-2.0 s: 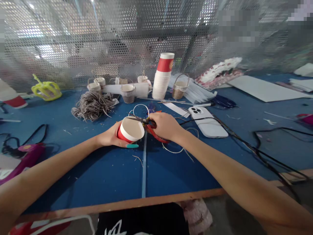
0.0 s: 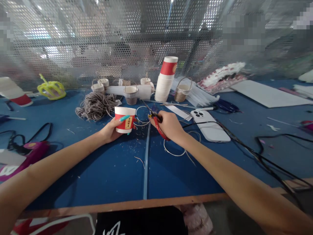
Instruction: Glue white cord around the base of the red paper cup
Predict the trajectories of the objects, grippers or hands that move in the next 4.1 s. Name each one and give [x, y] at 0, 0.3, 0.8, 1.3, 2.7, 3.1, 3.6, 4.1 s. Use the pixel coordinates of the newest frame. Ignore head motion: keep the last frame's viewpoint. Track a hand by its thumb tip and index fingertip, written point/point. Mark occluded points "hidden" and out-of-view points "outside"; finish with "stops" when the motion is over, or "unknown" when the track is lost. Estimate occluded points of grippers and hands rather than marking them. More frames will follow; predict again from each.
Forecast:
red and white paper cup: [125, 120] [118, 112] [116, 111] [114, 111] [131, 129] [111, 109] [128, 121] [128, 117]
red and yellow scissors: [155, 119] [152, 117] [147, 114] [148, 99] [112, 105] stops
left hand: [125, 118]/[132, 115] [119, 105]/[130, 110] [132, 120]/[125, 106] [129, 113]/[126, 107] [139, 141]/[139, 122] [122, 111]/[114, 102] [136, 132]/[132, 114] [134, 127]/[129, 112]
right hand: [148, 118]/[160, 123] [143, 118]/[155, 123] [147, 115]/[155, 119] [152, 100]/[153, 98] [128, 96]/[129, 98] [145, 70]/[152, 87] [155, 108]/[160, 102] [179, 120]/[170, 117]

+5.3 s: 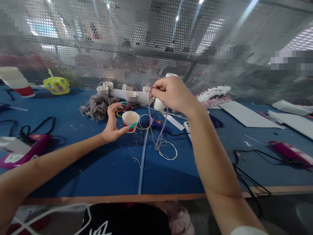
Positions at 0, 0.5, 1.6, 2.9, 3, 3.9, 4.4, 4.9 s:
length of off-white cord: [156, 131] [157, 132] [119, 121] [121, 131] [121, 131] [122, 137] [116, 131] [116, 131]
blue hot glue gun: [159, 126] [159, 126] [159, 126] [159, 126] [159, 126] [159, 126] [155, 123] [167, 114]
left hand: [132, 128]/[122, 105] [135, 112]/[132, 120] [77, 119]/[83, 121] [102, 132]/[93, 138] [99, 133]/[91, 139] [97, 136]/[93, 139] [130, 132]/[126, 106] [132, 127]/[129, 112]
right hand: [148, 91]/[156, 98] [141, 115]/[156, 117] [158, 125]/[169, 128] [155, 132]/[161, 130] [155, 132]/[162, 130] [147, 131]/[159, 127] [156, 130]/[155, 122] [168, 120]/[167, 115]

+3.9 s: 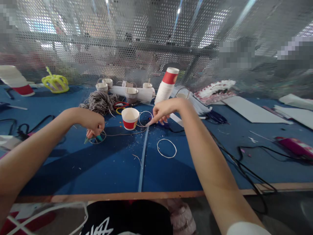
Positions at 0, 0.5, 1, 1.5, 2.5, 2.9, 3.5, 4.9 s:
red and white paper cup: [130, 119] [130, 119] [127, 116] [122, 109] [109, 89] [115, 94] [119, 99] [122, 97]
length of off-white cord: [122, 134] [116, 128] stops
blue hot glue gun: [160, 124] [156, 120] [168, 110] [170, 103] [160, 114] [162, 114] [162, 113] [147, 108]
left hand: [97, 134]/[92, 137] [130, 129]/[126, 102] [133, 124]/[129, 109] unknown
right hand: [148, 128]/[160, 124] [157, 127]/[156, 119] [169, 116]/[168, 111] [169, 111]/[170, 116] [153, 115]/[154, 117] [154, 115]/[154, 118] [156, 115]/[155, 118] [133, 114]/[139, 114]

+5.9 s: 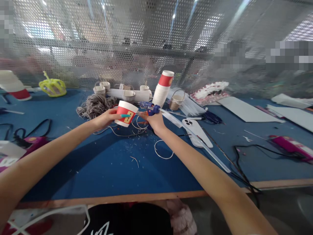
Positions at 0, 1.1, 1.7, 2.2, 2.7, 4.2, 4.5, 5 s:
red and white paper cup: [126, 114] [127, 121] [127, 122] [125, 117] [128, 114] [125, 126] [128, 128] [125, 126]
blue hot glue gun: [151, 109] [162, 116] [152, 125] [163, 117] [170, 112] hidden [158, 119] [154, 125]
left hand: [126, 116]/[129, 113] [133, 128]/[128, 113] [133, 128]/[128, 112] [131, 127]/[126, 109] [131, 123]/[124, 109] [126, 117]/[125, 114] [135, 133]/[128, 117] [133, 130]/[127, 118]
right hand: [137, 112]/[142, 113] [150, 118]/[153, 124] [144, 128]/[149, 132] [151, 118]/[155, 128] [159, 112]/[160, 119] unknown

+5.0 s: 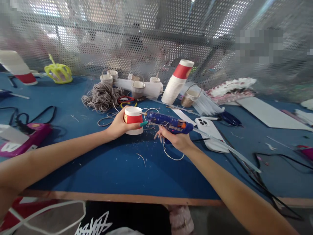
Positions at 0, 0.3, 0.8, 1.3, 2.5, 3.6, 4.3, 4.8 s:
right hand: [156, 126]/[160, 135] [156, 127]/[162, 138] [158, 128]/[161, 137] [159, 128]/[165, 136] [162, 127]/[171, 134] [159, 128]/[165, 134] stops

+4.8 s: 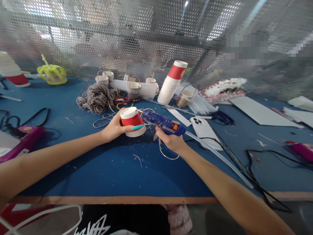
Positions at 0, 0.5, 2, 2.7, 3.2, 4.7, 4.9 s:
red and white paper cup: [133, 121] [132, 121] [126, 106] [138, 122] stops
length of off-white cord: [102, 122] [102, 122] [126, 130] [133, 144] [138, 137] [146, 126] [146, 123]
blue hot glue gun: [163, 123] [168, 114] [176, 121] stops
left hand: [138, 129]/[134, 112] [138, 127]/[133, 110] [131, 110]/[124, 97] [130, 135]/[135, 105] [135, 146]/[133, 133] [140, 129]/[137, 134] [136, 120]/[130, 129]
right hand: [155, 127]/[160, 133] [165, 118]/[171, 116] [139, 140]/[140, 139] [142, 137]/[145, 145] [139, 139]/[150, 130] [150, 126]/[154, 137] [152, 122]/[157, 132]

